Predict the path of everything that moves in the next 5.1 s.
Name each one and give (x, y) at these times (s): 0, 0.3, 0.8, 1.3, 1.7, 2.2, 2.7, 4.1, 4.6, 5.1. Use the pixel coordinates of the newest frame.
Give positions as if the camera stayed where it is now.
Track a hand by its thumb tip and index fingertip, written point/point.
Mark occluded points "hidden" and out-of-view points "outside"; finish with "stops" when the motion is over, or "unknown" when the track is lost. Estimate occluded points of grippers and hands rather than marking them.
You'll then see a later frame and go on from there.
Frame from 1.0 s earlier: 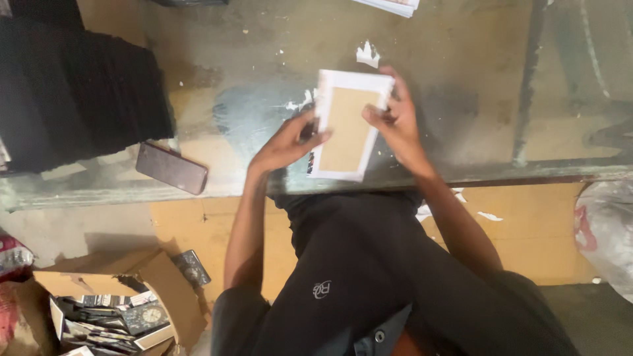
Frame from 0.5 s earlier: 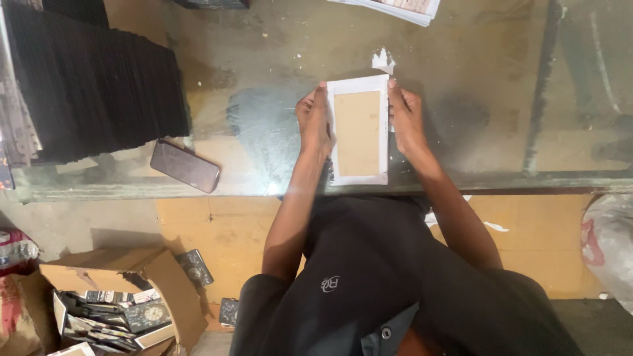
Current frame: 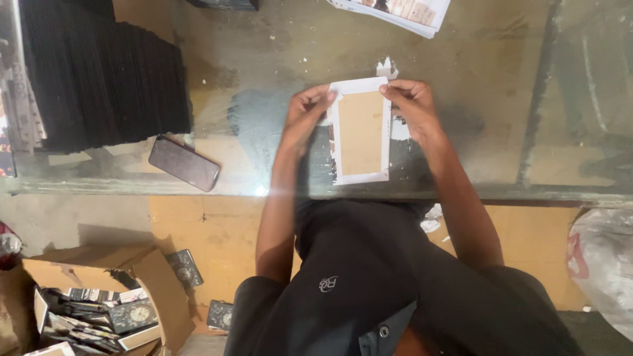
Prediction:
cardboard panel with white paper border: (360, 133) (352, 136) (350, 139) (354, 144) (333, 153) (324, 155) (335, 173) (320, 191) (322, 183) (340, 168)
left hand: (334, 98)/(338, 92) (318, 106)/(323, 97) (339, 122)/(341, 105) (359, 73)/(376, 46) (378, 81)/(395, 56) (348, 97)/(344, 95) (319, 145)/(331, 147) (301, 159)/(308, 144) (304, 151)/(307, 140) (316, 146)/(314, 120)
right hand: (382, 90)/(381, 90) (373, 102)/(373, 93) (354, 131)/(351, 94) (355, 130)/(358, 105) (337, 135)/(387, 83) (334, 168)/(391, 118) (377, 130)/(371, 127) (364, 144)/(350, 123) (360, 139)/(354, 125) (358, 121)/(357, 118)

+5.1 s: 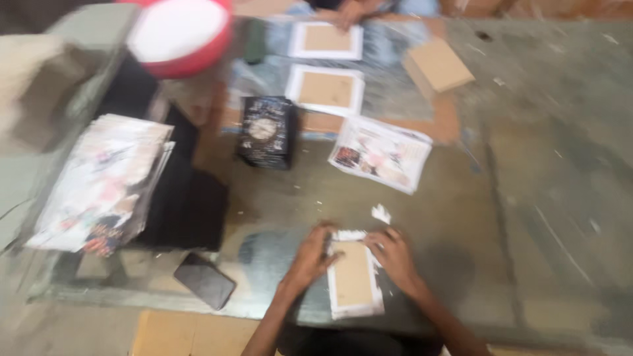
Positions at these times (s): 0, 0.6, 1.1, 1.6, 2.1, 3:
cardboard panel with white paper border: (353, 276) (352, 274) (342, 271) (345, 271) (345, 289) (82, 216)
left hand: (332, 257)/(334, 236) (336, 259)/(343, 248) (336, 215)/(345, 203) (380, 233)/(393, 222) (361, 252)/(349, 250) (32, 309)/(17, 299)
right hand: (365, 244)/(364, 242) (358, 269)/(354, 240) (350, 271)/(351, 249) (350, 265)/(390, 229) (346, 311)/(374, 259) (284, 252)/(284, 222)

